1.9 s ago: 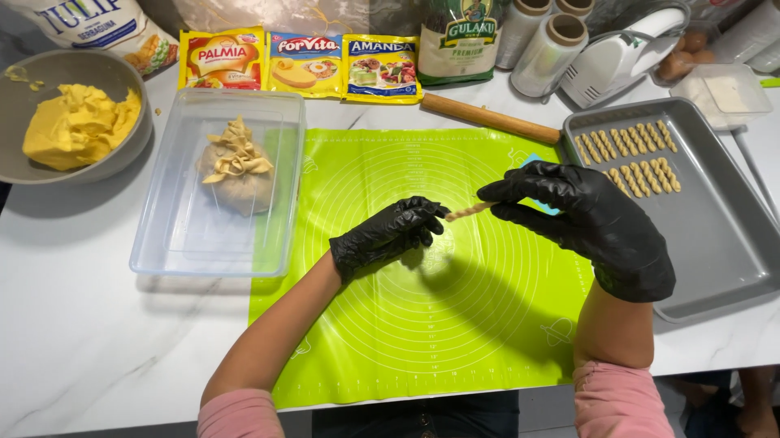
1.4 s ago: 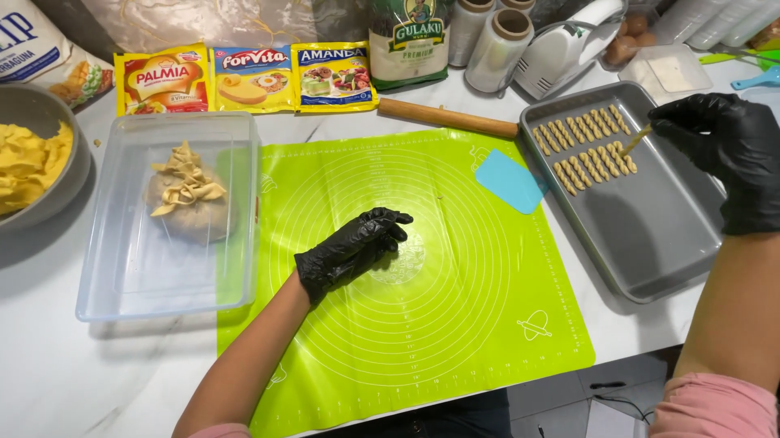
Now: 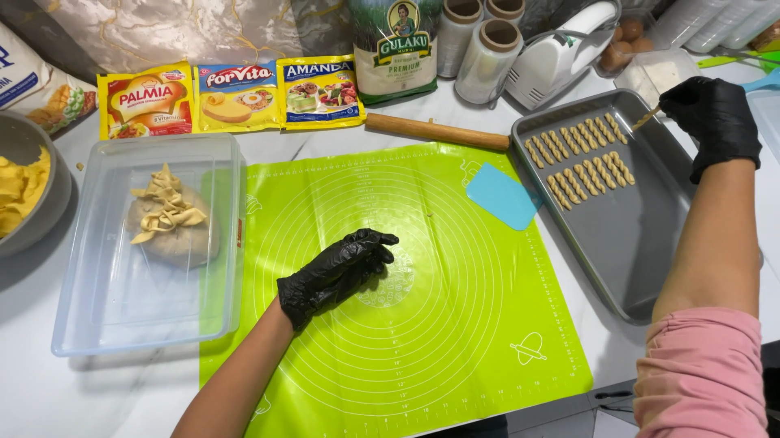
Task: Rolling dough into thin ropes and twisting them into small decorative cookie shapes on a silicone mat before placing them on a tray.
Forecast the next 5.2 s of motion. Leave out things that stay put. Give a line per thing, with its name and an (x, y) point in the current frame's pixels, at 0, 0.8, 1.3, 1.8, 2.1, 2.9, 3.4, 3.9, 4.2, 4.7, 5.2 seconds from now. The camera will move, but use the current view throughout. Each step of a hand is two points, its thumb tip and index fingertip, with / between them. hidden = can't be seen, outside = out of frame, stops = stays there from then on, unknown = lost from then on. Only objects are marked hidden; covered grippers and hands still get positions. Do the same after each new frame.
twisted dough stick: (646, 118) (636, 102) (639, 138) (649, 153) (642, 136) (635, 167) (628, 161) (629, 171) (621, 185) stops
clump of dough scraps: (167, 206) (167, 206) (167, 206) (167, 206) (167, 206) (167, 206) (167, 206) (167, 206) (167, 206) (167, 206) (243, 226)
left hand: (373, 241)/(392, 240) (374, 240)/(393, 240) (373, 241)/(393, 239) (373, 242)/(394, 240) (373, 242)/(393, 240) (373, 242)/(392, 241) (372, 245)/(392, 244) (372, 246)/(391, 247) (365, 291)/(384, 288) (208, 230)/(126, 174) (178, 173)/(173, 184)
right hand: (664, 104)/(665, 101) (655, 93)/(657, 89) (655, 128)/(656, 119) (666, 147)/(668, 130) (656, 135)/(659, 121) (644, 180)/(644, 176) (632, 168)/(623, 153) (646, 191)/(635, 167) (620, 166)/(616, 136) (456, 197)/(440, 159) (462, 231)/(439, 198)

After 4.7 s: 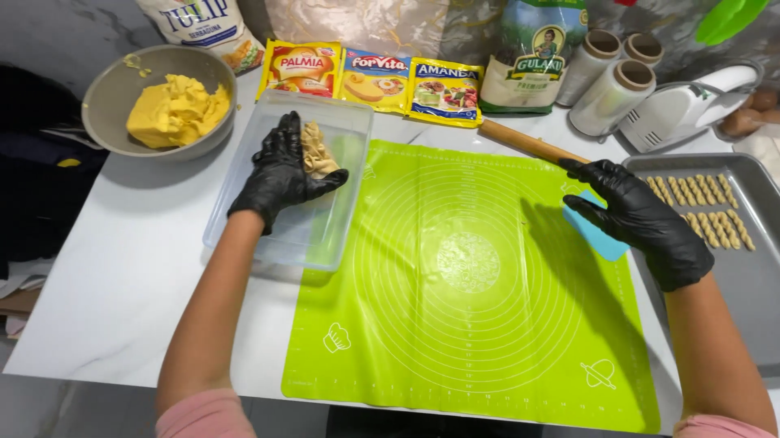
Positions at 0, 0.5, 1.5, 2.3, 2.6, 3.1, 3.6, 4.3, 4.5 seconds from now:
clump of dough scraps: (314, 151) (371, 185) (485, 253) (472, 226) (476, 234) (477, 237) (477, 240) (477, 252) (477, 252)
left hand: (341, 178)/(291, 116) (326, 126)/(315, 135) (284, 179)/(279, 171) (290, 165)/(287, 158) (350, 158)/(352, 143) (497, 225)/(497, 219) (414, 251)/(416, 220) (308, 283)/(315, 250) (305, 273)/(317, 253)
right hand: (570, 203)/(565, 165) (573, 233)/(559, 198) (473, 225)/(457, 231) (475, 214)/(459, 202) (469, 228)/(453, 217) (499, 208)/(469, 210) (472, 230)/(457, 218) (511, 234)/(497, 218) (572, 239)/(586, 191)

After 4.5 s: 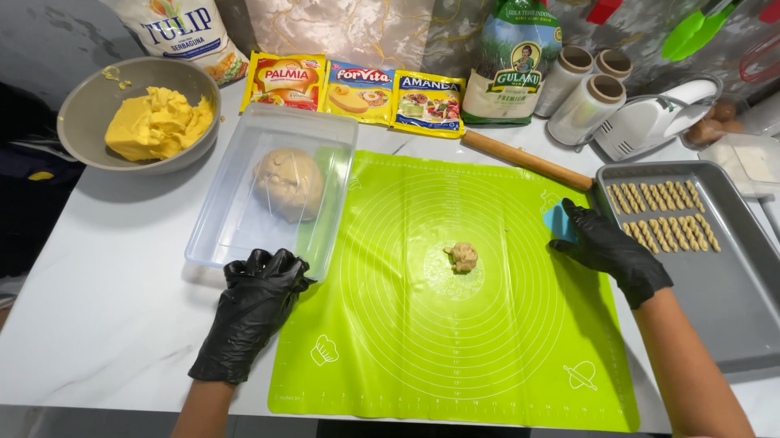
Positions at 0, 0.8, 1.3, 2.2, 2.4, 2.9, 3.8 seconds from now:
clear plastic lid: (275, 190) (260, 161) (227, 162) (220, 161) stops
blue dough scraper: (563, 224) (569, 234) (553, 241) (549, 243) (545, 235) (263, 162) (232, 196)
left hand: (292, 286)/(304, 267) (235, 253)/(237, 242) (190, 247)/(189, 236) (291, 298)/(285, 264) (285, 283)/(290, 252) (282, 250)/(276, 220) (275, 246)/(270, 220)
right hand: (555, 246)/(566, 200) (550, 238)/(565, 193) (538, 243)/(553, 205) (534, 244)/(545, 204) (536, 228)/(544, 200) (331, 163)/(318, 141) (260, 187)/(249, 183)

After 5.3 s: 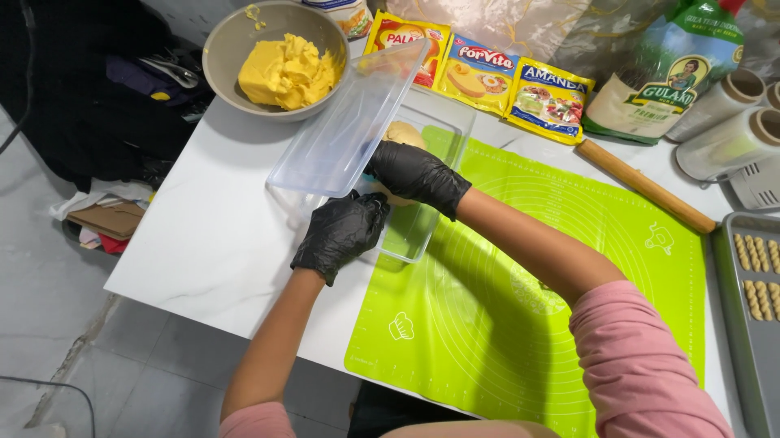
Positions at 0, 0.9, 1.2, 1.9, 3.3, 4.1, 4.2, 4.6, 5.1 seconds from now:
clear plastic lid: (347, 125) (347, 125) (347, 125) (347, 125) (347, 125) (370, 129) (367, 127) (391, 131) (435, 157)
blue dough scraper: (369, 178) (357, 171) (354, 169) (389, 161) (370, 157) (585, 196) (642, 213) (664, 223) (645, 235)
small smooth dough piece: hidden hidden hidden (394, 195) (403, 198) (357, 218) (354, 215) (401, 206) (466, 246)
left hand: (381, 218)/(375, 214) (384, 209)/(381, 206) (388, 217)/(382, 193) (377, 203)/(384, 186) (408, 198)/(400, 179) (345, 226)/(357, 213) (349, 223)/(350, 208) (391, 207)/(410, 204) (441, 246)/(472, 241)
right hand: (353, 186)/(350, 153) (346, 164)/(365, 164) (357, 140)/(353, 142) (368, 130)/(358, 112) (391, 175)/(393, 155) (595, 205)/(597, 158) (646, 222)/(646, 186) (673, 224)/(678, 196) (659, 238)/(662, 214)

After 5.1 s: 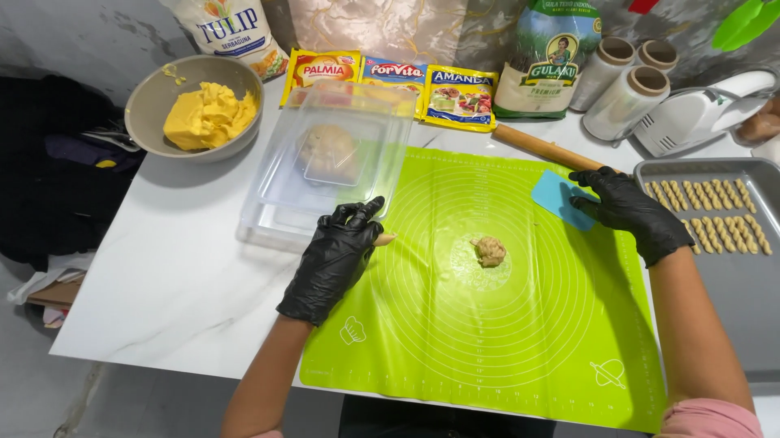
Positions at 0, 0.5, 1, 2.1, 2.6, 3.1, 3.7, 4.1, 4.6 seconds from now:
clear plastic lid: (329, 162) (324, 162) (324, 168) (309, 187) (305, 179) stops
small smooth dough piece: (383, 238) (377, 244) (387, 310) (395, 306) (428, 279) (537, 230) (544, 217) (537, 211) (533, 228)
left hand: (361, 244)/(386, 232) (368, 257)/(374, 242) (389, 311)/(379, 300) (375, 314)/(399, 294) (422, 283)/(424, 268) (484, 260)/(485, 232) (413, 184)/(435, 193) (414, 189)/(435, 197) (434, 208)/(448, 212)
right hand: (575, 199)/(574, 178) (445, 203)/(434, 171) (383, 187)/(395, 139) (368, 246)/(348, 207) (408, 212)/(371, 211) (554, 196)/(525, 228) (536, 197)/(525, 204) (555, 184)/(524, 177) (529, 206)/(519, 180)

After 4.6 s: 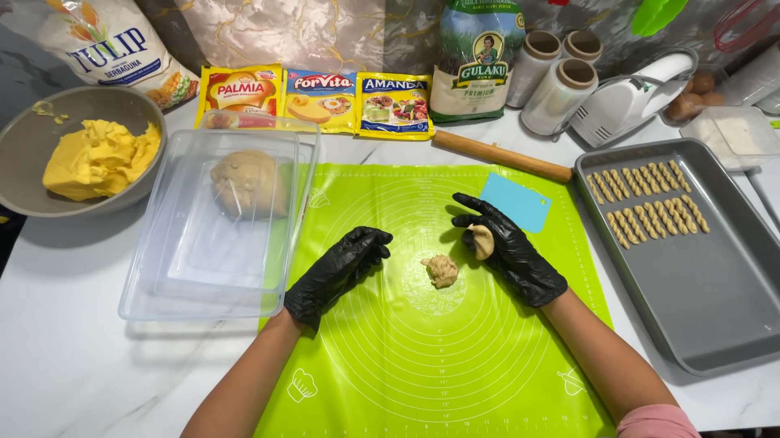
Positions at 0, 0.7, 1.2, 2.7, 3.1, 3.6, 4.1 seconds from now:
clear plastic lid: (221, 221) (221, 221) (216, 214) (234, 190) (234, 194) (231, 197) (229, 190)
left hand: (372, 236)/(389, 237) (301, 281)/(276, 240) (282, 302)/(269, 260) (291, 270)/(298, 229) (284, 282)/(288, 240) (280, 292)/(274, 245) (324, 287)/(325, 239)
right hand: (474, 219)/(461, 190) (475, 229)/(452, 202) (472, 231)/(451, 202) (464, 229)/(454, 214) (468, 223)/(453, 216) (468, 222)/(453, 217) (473, 221)/(457, 199)

